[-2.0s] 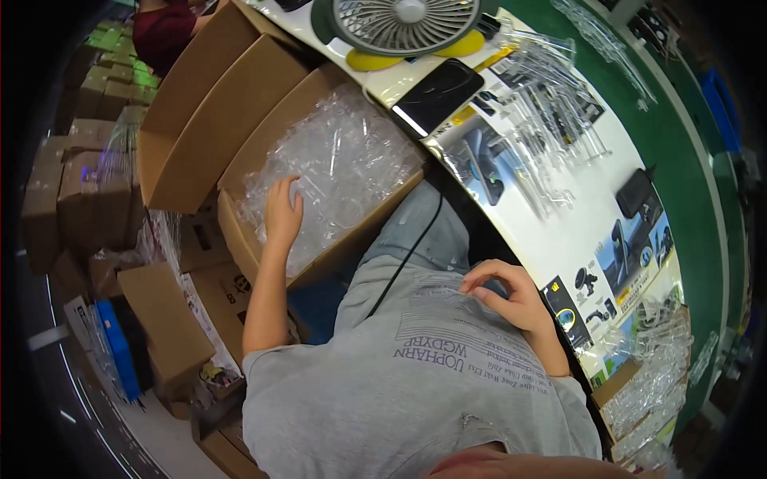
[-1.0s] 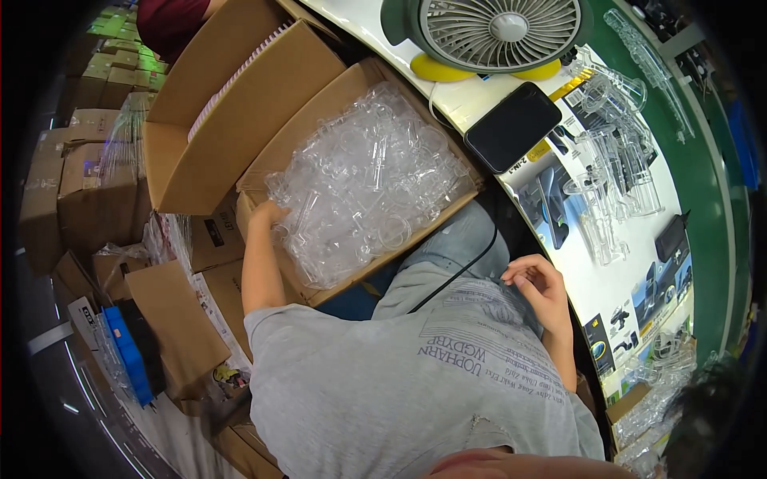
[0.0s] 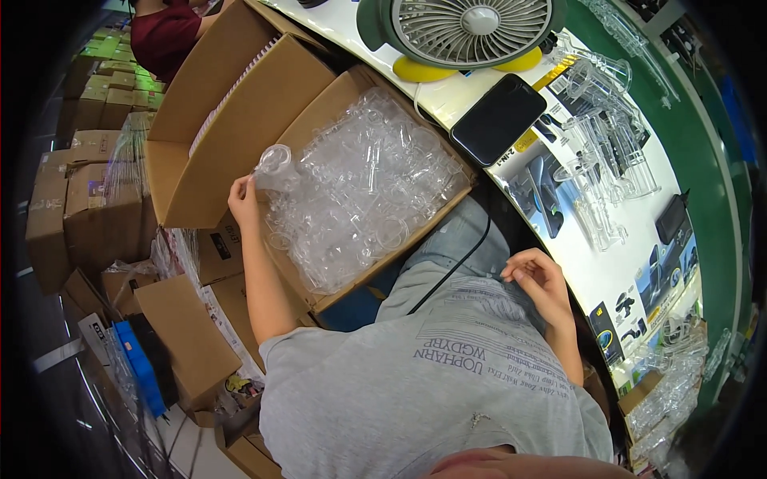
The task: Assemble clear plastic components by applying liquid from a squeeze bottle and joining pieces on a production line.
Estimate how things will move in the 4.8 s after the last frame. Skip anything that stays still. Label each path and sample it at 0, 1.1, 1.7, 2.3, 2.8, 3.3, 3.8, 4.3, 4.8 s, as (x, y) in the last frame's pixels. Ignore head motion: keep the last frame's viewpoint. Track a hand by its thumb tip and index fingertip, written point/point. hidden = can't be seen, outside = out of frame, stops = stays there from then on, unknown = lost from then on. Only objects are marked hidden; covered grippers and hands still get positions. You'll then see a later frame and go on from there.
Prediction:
large clear plastic bag: (276, 171) (275, 176) (263, 188) (256, 176) (297, 163) (302, 156) (294, 167) (288, 181) (275, 184)
left hand: (250, 178)/(251, 178) (306, 196)/(303, 191) (228, 188)/(226, 189) (213, 183)/(213, 185) (331, 146)/(337, 132) (286, 151)/(285, 151) (279, 153)/(274, 152) (303, 197)/(299, 202) (253, 187)/(254, 187)

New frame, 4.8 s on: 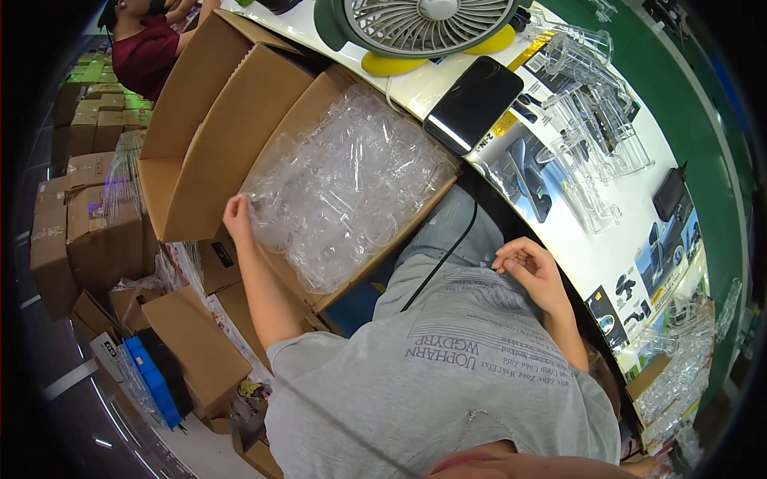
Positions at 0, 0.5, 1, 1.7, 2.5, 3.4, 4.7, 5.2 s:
large clear plastic bag: (266, 192) (243, 191) (252, 233) (255, 228) (238, 191) (279, 279) (264, 224) (319, 290)
left hand: (244, 196)/(246, 196) (208, 193)/(208, 197) (279, 211)/(272, 207) (262, 201)/(257, 206) (200, 192)/(204, 200) (296, 247)/(289, 246) (226, 177)/(224, 189) (338, 267)/(352, 257)

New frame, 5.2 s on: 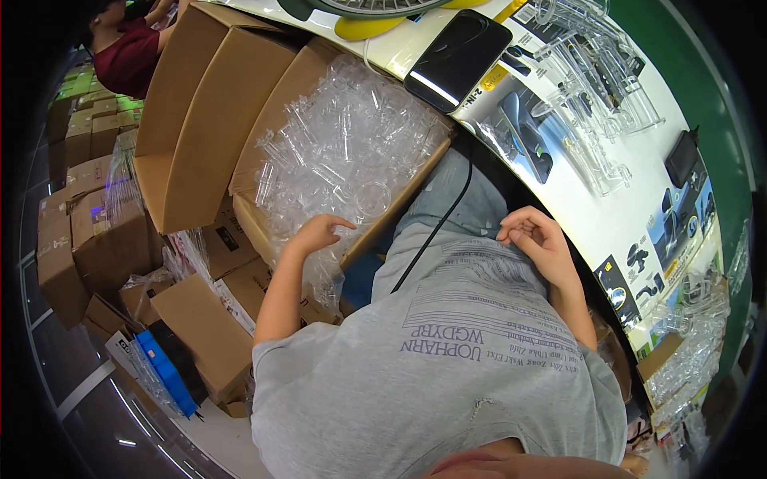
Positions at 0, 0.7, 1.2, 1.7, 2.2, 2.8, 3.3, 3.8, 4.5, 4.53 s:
large clear plastic bag: (319, 266) (270, 209) (239, 177) (228, 180) (389, 213) (422, 197) (428, 196) stops
left hand: (337, 241)/(350, 230) (253, 179)/(250, 180) (196, 172)/(199, 176) (268, 158)/(262, 168) (397, 186)/(370, 198) (294, 158)/(296, 152) (304, 212)/(301, 216) (240, 180)/(241, 180) stops
right hand: (512, 236)/(505, 226) (510, 236)/(501, 227) (509, 237)/(501, 229) (477, 252)/(462, 211) (375, 222)/(358, 150) (415, 199)/(405, 175) (418, 204)/(417, 178) stops

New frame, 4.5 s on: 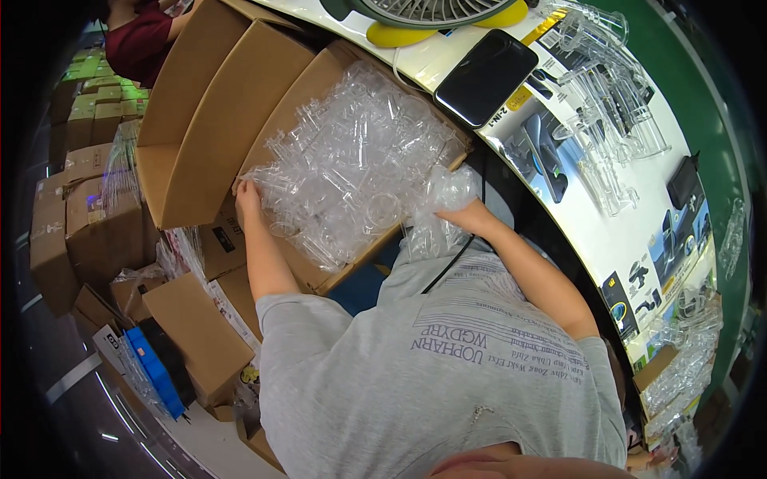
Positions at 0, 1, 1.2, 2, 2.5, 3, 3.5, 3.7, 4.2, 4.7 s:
large clear plastic bag: (441, 206) (441, 207) (446, 209) (475, 216) (653, 369) (572, 396) (606, 379) stops
clear plastic film piece: (254, 180) (371, 177) (429, 190) hidden hidden hidden hidden hidden hidden hidden
left hand: (246, 180)/(245, 178) (358, 153)/(364, 152) (433, 179)/(436, 177) (313, 223)/(311, 220) (341, 238)/(334, 227) (326, 232)/(324, 224) (332, 238)/(320, 220) (328, 237)/(320, 218) (323, 205)/(308, 192) (301, 218)/(297, 218)
right hand: (433, 214)/(433, 191) (433, 214)/(427, 184) (432, 215)/(425, 179) (458, 226)/(454, 194) (549, 384)/(562, 372) (565, 404)/(566, 405) (598, 394)/(591, 391) (585, 366)/(582, 361) (545, 287)/(540, 275) (542, 287)/(535, 275)

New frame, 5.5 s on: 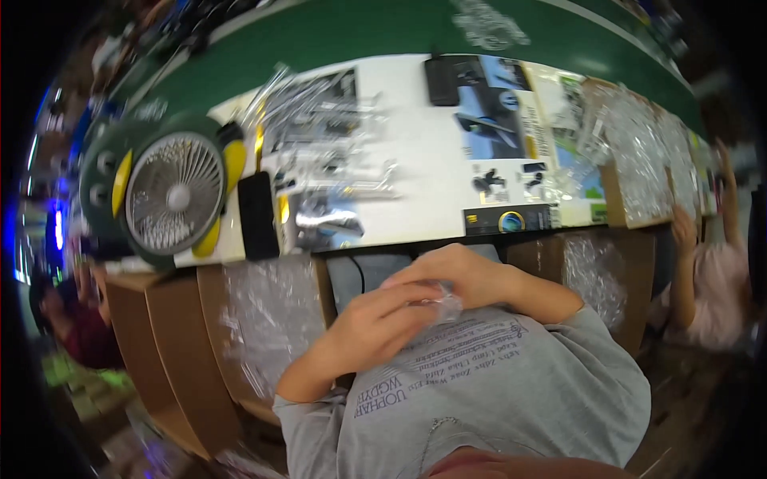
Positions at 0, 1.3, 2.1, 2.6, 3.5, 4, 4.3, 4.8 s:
black squeeze bottle: (442, 80) (449, 84) (462, 69) (585, 21) (580, 39) (574, 33) (573, 33) (583, 34)
clear plastic tube piece with round base: (351, 192) (351, 192) (342, 181) (365, 4) (390, 5) (381, 2) (380, 5) (395, 13)
left hand: (420, 330)/(430, 314) (345, 223)/(341, 195) (328, 178)/(312, 108) (410, 15)/outside (432, 17)/outside (422, 16)/outside (418, 14)/outside (422, 33)/outside
right hand: (432, 311)/(399, 279) (477, 97)/(443, 85) (473, 78)/(460, 43) (600, 4)/outside (584, 18)/outside (584, 12)/outside (581, 12)/outside (588, 15)/outside

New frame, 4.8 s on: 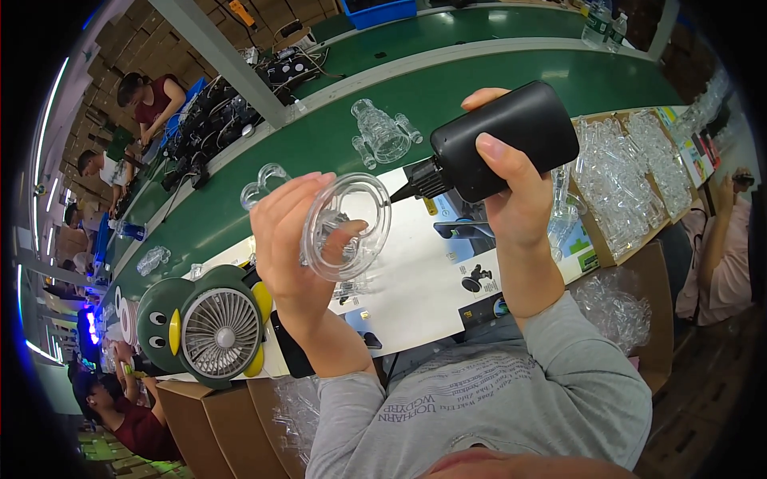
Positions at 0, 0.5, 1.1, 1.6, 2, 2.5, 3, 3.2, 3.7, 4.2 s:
black squeeze bottle: (499, 144) (505, 153) (510, 148) (519, 145) (516, 147) (518, 150) (513, 160) (510, 165) (505, 178) (500, 192)
clear plastic tube piece with round base: (333, 222) (322, 213) (326, 217) (332, 219) (334, 224) (347, 249) (361, 283) (370, 290) (382, 295) (386, 292)
left hand: (361, 219)/(323, 189) (358, 210)/(309, 177) (359, 219)/(310, 179) (351, 241)/(297, 190) (331, 237)/(303, 184) (325, 255)/(320, 202) (335, 274)/(363, 238) (348, 280)/(375, 251) (371, 290)/(390, 262) (380, 285)/(395, 258)
right hand: (486, 145)/(482, 99) (496, 152)/(487, 106) (500, 147)/(494, 99) (510, 141)/(506, 95) (506, 146)/(500, 99) (511, 152)/(502, 100) (501, 174)/(488, 110) (494, 181)/(479, 121) (491, 205)/(471, 137) (479, 235)/(461, 162)

